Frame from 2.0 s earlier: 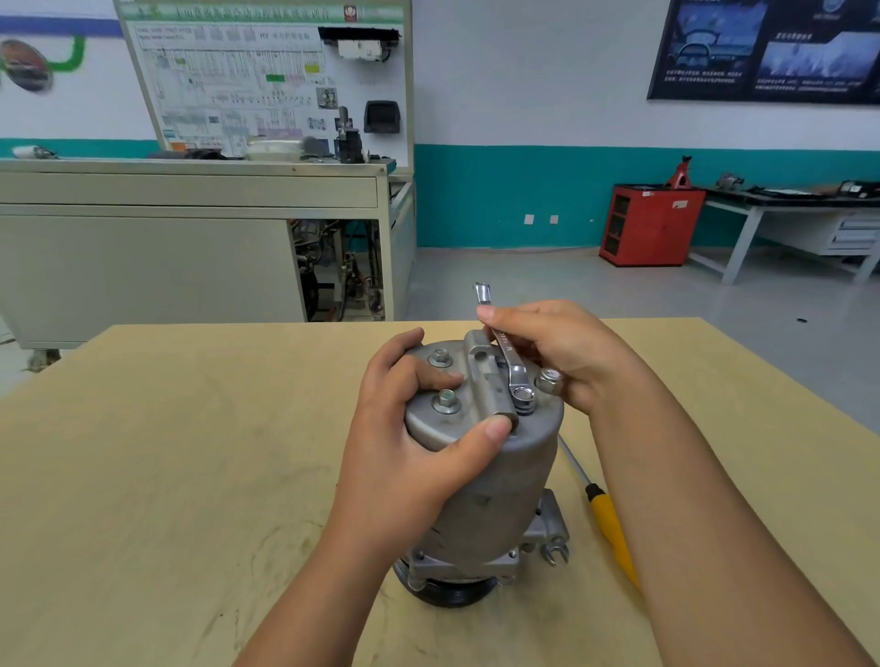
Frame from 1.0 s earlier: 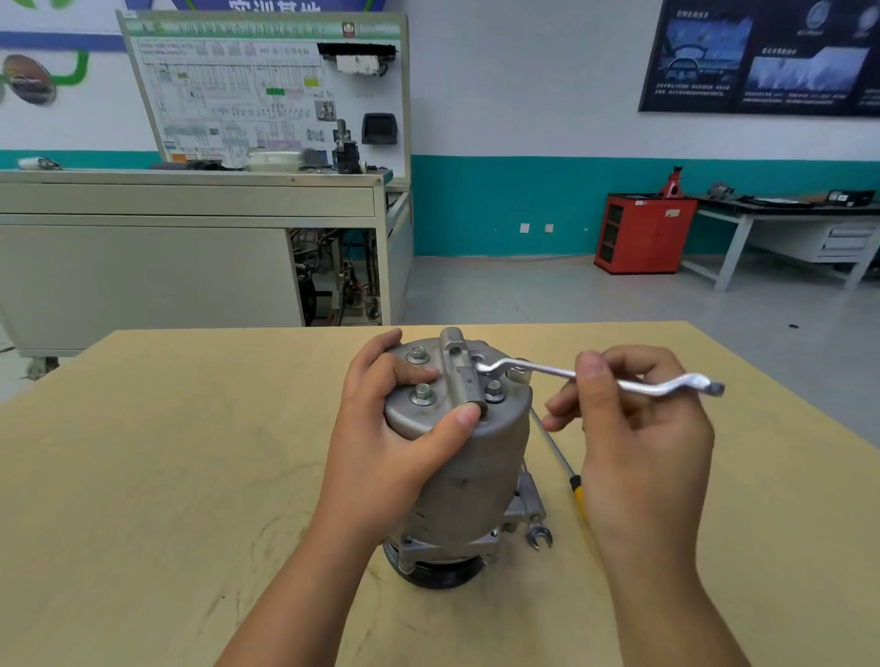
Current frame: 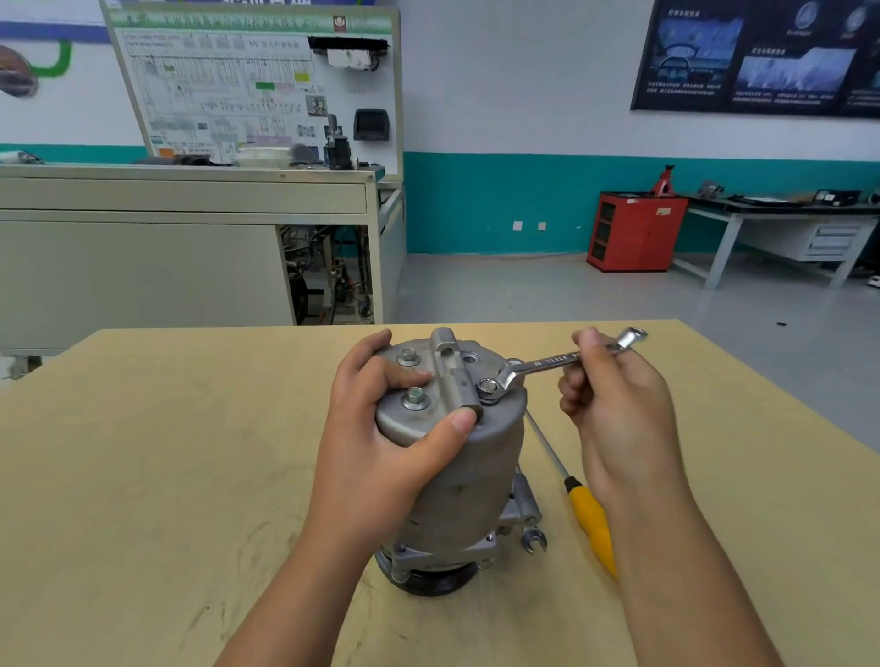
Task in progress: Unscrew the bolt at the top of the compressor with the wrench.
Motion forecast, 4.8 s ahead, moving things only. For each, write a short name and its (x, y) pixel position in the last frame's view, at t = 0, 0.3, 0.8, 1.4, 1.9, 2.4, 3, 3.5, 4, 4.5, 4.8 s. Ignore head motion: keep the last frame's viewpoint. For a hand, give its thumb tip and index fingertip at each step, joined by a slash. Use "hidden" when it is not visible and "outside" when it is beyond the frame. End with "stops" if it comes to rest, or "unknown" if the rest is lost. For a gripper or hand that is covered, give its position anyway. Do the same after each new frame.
silver offset ring wrench: (564, 360) (484, 345) (482, 335) (549, 295) (610, 395) (582, 434) (526, 346) (493, 333) (593, 338) (605, 428) (600, 387)
left hand: (465, 423)/(434, 389) (461, 425)/(431, 389) (469, 419)/(438, 386) (477, 414)/(446, 383) stops
right hand: (579, 332)/(565, 347) (454, 308)/(469, 339) (462, 295)/(462, 327) (550, 270)/(551, 285) (586, 366)/(559, 380) (564, 415)/(529, 409) (518, 325)/(507, 336) (473, 290)/(470, 313) (605, 296)/(588, 323) (600, 373)/(574, 433) (599, 353)/(596, 380)

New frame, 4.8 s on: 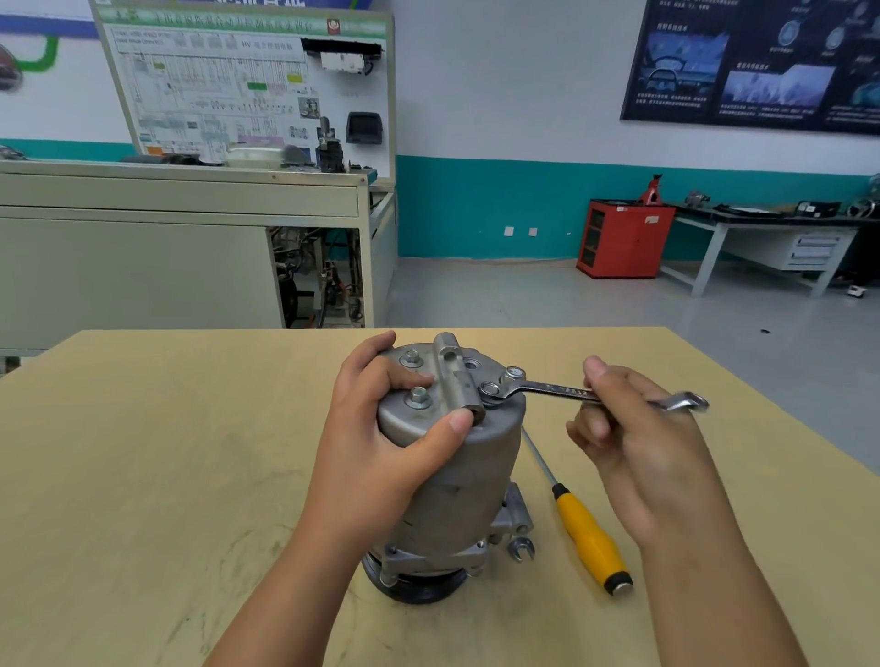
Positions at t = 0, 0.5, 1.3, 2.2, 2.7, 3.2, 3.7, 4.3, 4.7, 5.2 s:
silver offset ring wrench: (587, 396) (474, 348) (554, 312) (562, 445) (567, 437) (549, 449) (532, 460) (591, 402) (493, 353) (492, 343)
right hand: (587, 362)/(584, 389) (431, 326)/(443, 347) (569, 264)/(547, 292) (583, 428)/(557, 453) (566, 396)/(560, 464) unknown

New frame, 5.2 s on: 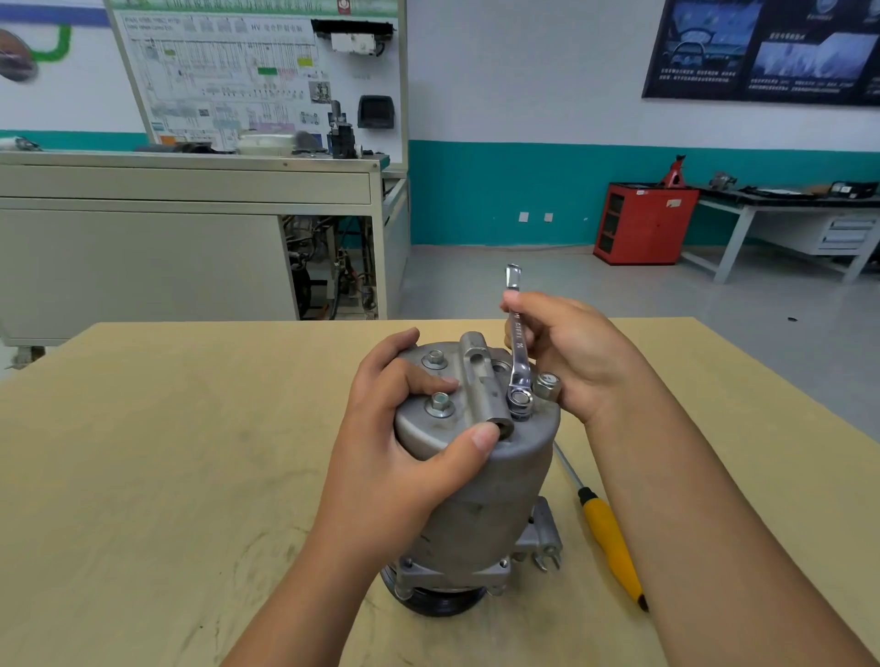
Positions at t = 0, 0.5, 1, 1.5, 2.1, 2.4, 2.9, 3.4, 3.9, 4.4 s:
silver offset ring wrench: (517, 341) (609, 311) (633, 469) (606, 481) (566, 360) (496, 343) (552, 302) (666, 400) (618, 490) (556, 355)
left hand: (487, 434)/(459, 398) (484, 437)/(457, 399) (483, 434)/(455, 399) (476, 436)/(450, 399) (475, 442)/(448, 403) (463, 441)/(439, 403) (465, 443)/(441, 402) (467, 440)/(442, 402) (481, 433)/(456, 396) (473, 440)/(451, 400)
right hand: (496, 294)/(502, 312) (634, 280)/(622, 300) (635, 449)/(590, 458) (571, 481)/(557, 475) (578, 337)/(561, 349) (473, 305)/(470, 331) (548, 276)/(542, 286) (669, 366)/(649, 389) (604, 484)/(569, 487) (565, 335)/(560, 325)

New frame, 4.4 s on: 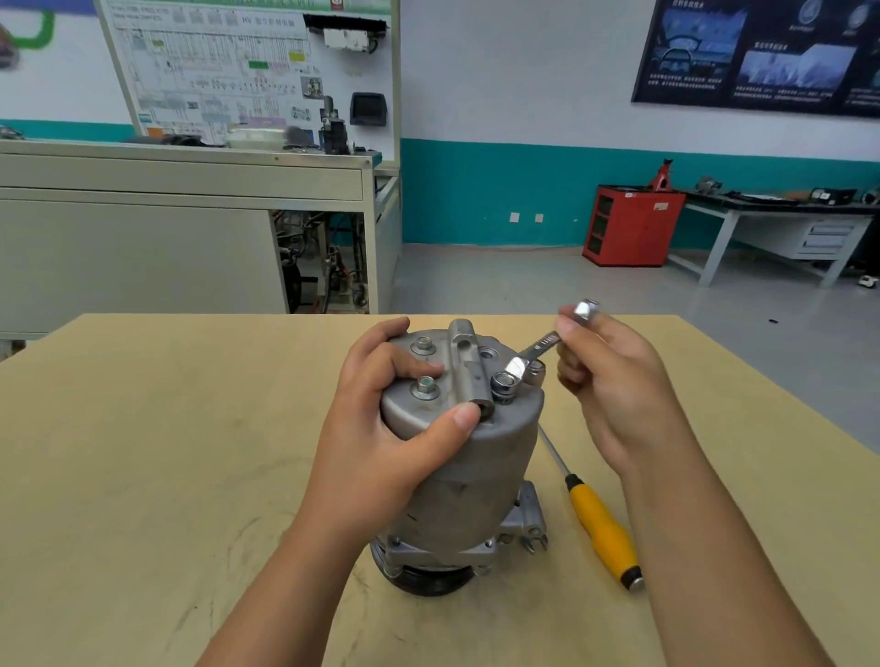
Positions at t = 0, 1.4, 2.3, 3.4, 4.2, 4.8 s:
silver offset ring wrench: (546, 342) (618, 327) (610, 438) (490, 334) (572, 302) (606, 392)
hex-head compressor bolt: (503, 384) (508, 384) (514, 385) (496, 386) (486, 390) (486, 390)
left hand: (467, 416)/(445, 381) (476, 410)/(448, 382) (475, 406)/(450, 379) (458, 418)/(433, 386) (443, 427)/(419, 391) (457, 422)/(431, 391)
right hand: (554, 323)/(550, 314) (651, 291)/(627, 317) (601, 402)/(599, 473) (453, 286)/(469, 315) (574, 260)/(576, 288) (606, 335)/(576, 359)

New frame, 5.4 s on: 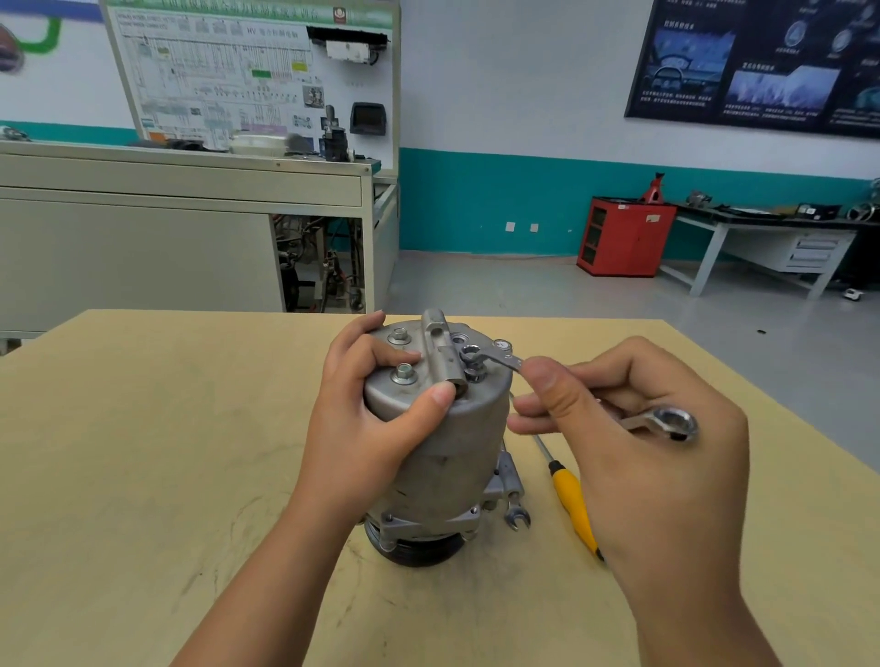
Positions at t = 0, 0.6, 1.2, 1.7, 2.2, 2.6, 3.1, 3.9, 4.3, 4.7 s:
silver offset ring wrench: (564, 386) (587, 393) (460, 320) (516, 274) (581, 352) (578, 395) (572, 397) (499, 321) (492, 309) (556, 289)
hex-head compressor bolt: (473, 366) (470, 367) (466, 367) (482, 363) (482, 363) (488, 360) stops
left hand: (442, 392)/(421, 370) (440, 394)/(417, 372) (433, 401)/(411, 372) (455, 391)/(429, 369) (453, 390)/(428, 368) (457, 384)/(433, 364) (466, 381)/(439, 360) stops
right hand: (525, 354)/(547, 392) (573, 390)/(578, 406) (436, 287)/(428, 305) (505, 250)/(513, 267) (551, 327)/(554, 346) (544, 358)/(549, 403) (548, 349)/(547, 404) (463, 292)/(503, 312) (464, 277)/(477, 295) (576, 260)/(563, 281)

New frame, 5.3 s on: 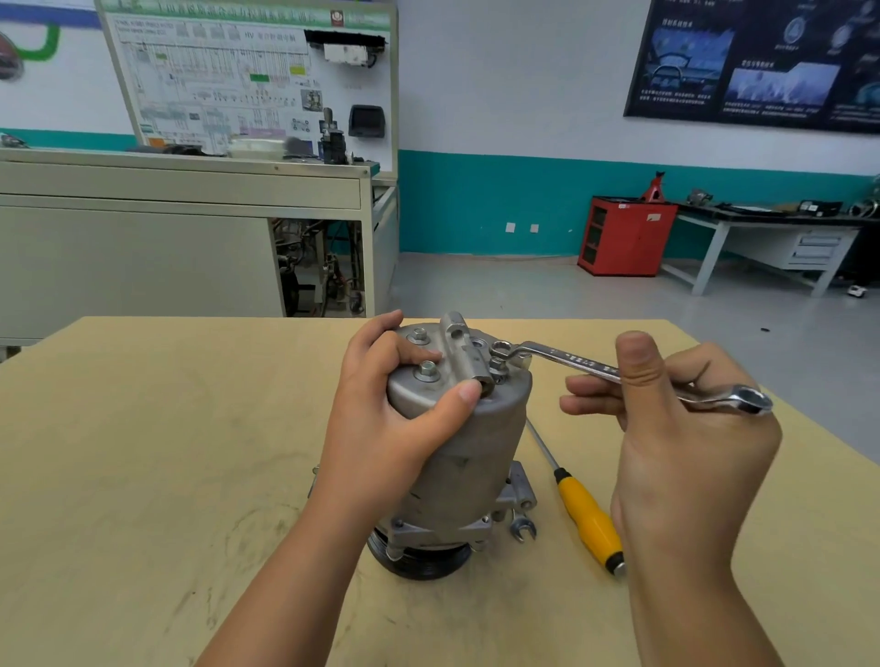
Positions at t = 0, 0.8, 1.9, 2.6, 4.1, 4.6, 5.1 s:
silver offset ring wrench: (619, 375) (577, 419) (559, 341) (451, 313) (474, 306) (551, 263) (614, 378)
left hand: (468, 389)/(439, 371) (468, 390)/(441, 369) (450, 402)/(427, 376) (471, 392)/(442, 366) (453, 386)/(430, 364) (465, 396)/(442, 358) (466, 391)/(443, 368)
right hand: (639, 325)/(635, 385) (552, 371)/(578, 439) (565, 305)/(581, 331) (383, 279)/(401, 291) (447, 240)/(438, 272) (592, 221)/(576, 241) (729, 342)/(586, 382)

